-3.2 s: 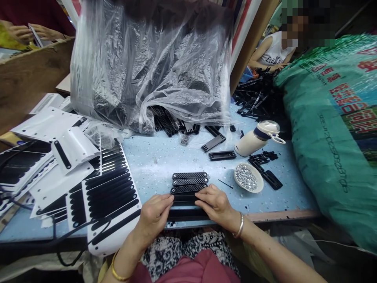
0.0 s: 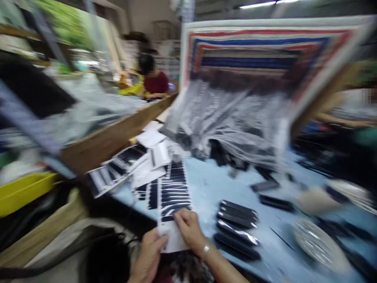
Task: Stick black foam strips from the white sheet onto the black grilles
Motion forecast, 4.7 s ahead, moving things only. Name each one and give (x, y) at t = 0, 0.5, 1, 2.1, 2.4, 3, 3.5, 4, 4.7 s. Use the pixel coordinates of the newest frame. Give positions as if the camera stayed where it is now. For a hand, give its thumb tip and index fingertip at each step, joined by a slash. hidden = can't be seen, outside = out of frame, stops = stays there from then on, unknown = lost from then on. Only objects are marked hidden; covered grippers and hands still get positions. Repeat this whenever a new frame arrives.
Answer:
white sheet of black foam strips: (174, 204) (185, 192) stops
black foam strip: (173, 217) (266, 238) (254, 241) (257, 219) (250, 223) (237, 219) (235, 218) (237, 217) (238, 217)
right hand: (171, 213)/(173, 229) (261, 240)/(251, 235) (264, 260)/(260, 247) (263, 226)/(261, 223) (263, 230)/(260, 229) (251, 225)/(247, 222) (247, 224)/(244, 222) stops

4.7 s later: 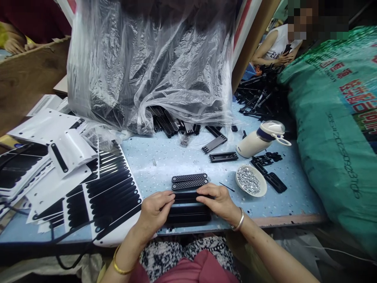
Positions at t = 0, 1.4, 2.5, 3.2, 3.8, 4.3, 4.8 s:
white sheet of black foam strips: (111, 197) (111, 197) (111, 197) (111, 214) (124, 210) (126, 204) (125, 194)
black foam strip: hidden hidden hidden (112, 242) (115, 236) (182, 193) (187, 201)
left hand: (172, 198)/(179, 199) (179, 196)/(177, 194) (176, 198)/(180, 193) (100, 258)/(104, 258) (100, 261)/(107, 255) (108, 255)/(99, 249) (177, 195)/(173, 205)
right hand: (197, 197)/(195, 195) (204, 188)/(210, 201) (186, 194)/(194, 200) (115, 245)/(110, 236) (113, 242)/(109, 243) (176, 198)/(174, 192) (196, 205)/(192, 199)

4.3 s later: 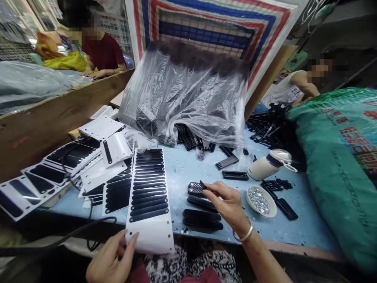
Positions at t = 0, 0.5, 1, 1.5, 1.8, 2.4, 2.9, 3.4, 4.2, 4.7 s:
white sheet of black foam strips: (150, 198) (149, 189) (149, 189) (149, 189) (149, 189) (149, 189) (149, 189) (149, 189) (149, 189) (151, 198)
black foam strip: (207, 189) (207, 200) (221, 191) (212, 193) (203, 191) (201, 192) (202, 191) (203, 192) stops
left hand: (138, 233)/(130, 229) (201, 192)/(195, 201) (193, 193)/(191, 196) (190, 190)/(192, 187) (191, 190)/(193, 188) (192, 190)/(193, 189) (193, 188)/(197, 190) (194, 187)/(198, 190) (189, 192)/(193, 192) (138, 233)/(136, 239)
right hand: (204, 192)/(201, 188) (216, 204)/(213, 199) (226, 192)/(225, 191) (217, 193)/(215, 192) (212, 191)/(209, 190) (210, 191)/(208, 192) (210, 191)/(208, 189) (215, 191)/(212, 187) (227, 194)/(223, 193) (149, 221)/(144, 213)

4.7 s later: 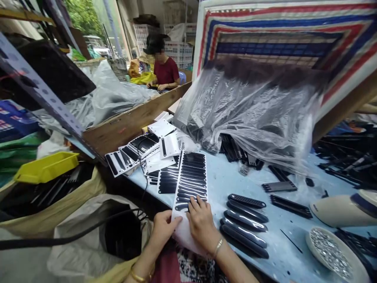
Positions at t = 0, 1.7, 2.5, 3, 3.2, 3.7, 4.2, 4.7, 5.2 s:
white sheet of black foam strips: (191, 193) (198, 193) (202, 190) stops
black foam strip: (186, 207) (224, 210) (271, 195) (253, 199) (250, 196) (245, 194) (244, 194) (246, 193) (251, 194)
left hand: (181, 217)/(179, 221) (198, 212)/(194, 208) (232, 191)/(230, 189) (233, 191)/(235, 190) (233, 193)/(235, 191) (233, 191)/(235, 191) (232, 189)/(236, 187) (235, 189)/(240, 191) (234, 189)/(238, 192)
right hand: (190, 211)/(186, 202) (228, 214)/(223, 206) (279, 199)/(277, 196) (263, 202)/(260, 198) (261, 201)/(257, 197) (255, 199)/(252, 196) (254, 199)/(250, 196) (254, 200)/(252, 195) (271, 196)/(266, 194)

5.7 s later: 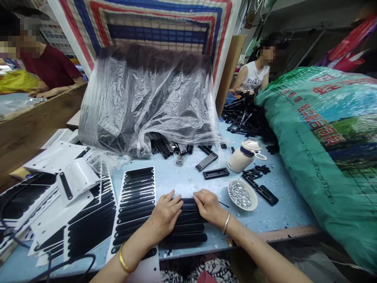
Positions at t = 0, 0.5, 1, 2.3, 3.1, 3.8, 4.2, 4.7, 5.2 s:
black grille: (186, 237) (193, 235) (184, 235) (200, 238) (192, 226) (187, 214) (184, 214) (186, 213) (187, 224)
black grille: (187, 228) (193, 225) (184, 225) (194, 234) (191, 221) (186, 208) (184, 209) (185, 205) (186, 217)
black grille: (188, 219) (191, 219) (186, 217) (184, 204) (184, 204) (184, 204) (184, 204) (184, 199) (185, 209)
black grille: (189, 209) (190, 210) (186, 209) (183, 195) (183, 195) (183, 195) (183, 195) (183, 191) (184, 202)
black grille: (188, 201) (189, 203) (186, 202) (185, 186) (182, 185) (182, 185) (182, 185) (182, 185) (184, 195)
left hand: (178, 209)/(186, 204) (182, 219)/(188, 205) (171, 239)/(176, 205) (177, 181)/(168, 186) (180, 234)/(183, 234) (167, 194)/(165, 183) (166, 219)/(169, 218) (169, 182)/(170, 174) (170, 193)/(176, 194)
right hand: (196, 196)/(192, 198) (195, 205)/(190, 196) (201, 248)/(197, 200) (195, 189)/(202, 192) (203, 215)/(204, 212) (201, 189)/(201, 186) (202, 214)/(201, 215) (194, 178)/(189, 183) (195, 188)/(192, 197)

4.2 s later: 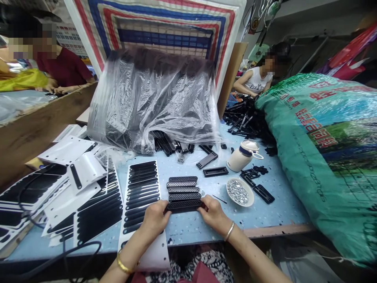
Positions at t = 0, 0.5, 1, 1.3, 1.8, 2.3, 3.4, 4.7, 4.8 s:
white sheet of black foam strips: (143, 208) (143, 208) (143, 208) (143, 208) (146, 229) (145, 236) (137, 236) (137, 211) (137, 211)
black grille: (184, 208) (186, 206) (186, 216) (185, 223) stops
black grille: (184, 203) (185, 199) (186, 209) stops
black grille: (183, 189) (184, 186) (184, 196) stops
black grille: (183, 180) (183, 180) (184, 190) stops
black foam strip: hidden hidden hidden hidden (133, 254) (131, 255) (146, 219) (193, 214) (194, 220)
left hand: (167, 211)/(169, 210) (171, 177)/(172, 170) (171, 187)/(177, 188) (155, 200)/(159, 193) (123, 268)/(126, 260) (121, 271)/(123, 265) (112, 264)/(116, 256) (170, 224)/(172, 217) (170, 226)/(172, 219)
right hand: (201, 209)/(200, 209) (195, 173)/(190, 179) (195, 183)/(192, 192) (198, 191)/(195, 189) (139, 260)/(131, 262) (132, 259)/(132, 264) (144, 210)/(146, 220) (204, 218)/(199, 215) (203, 223)/(198, 219)

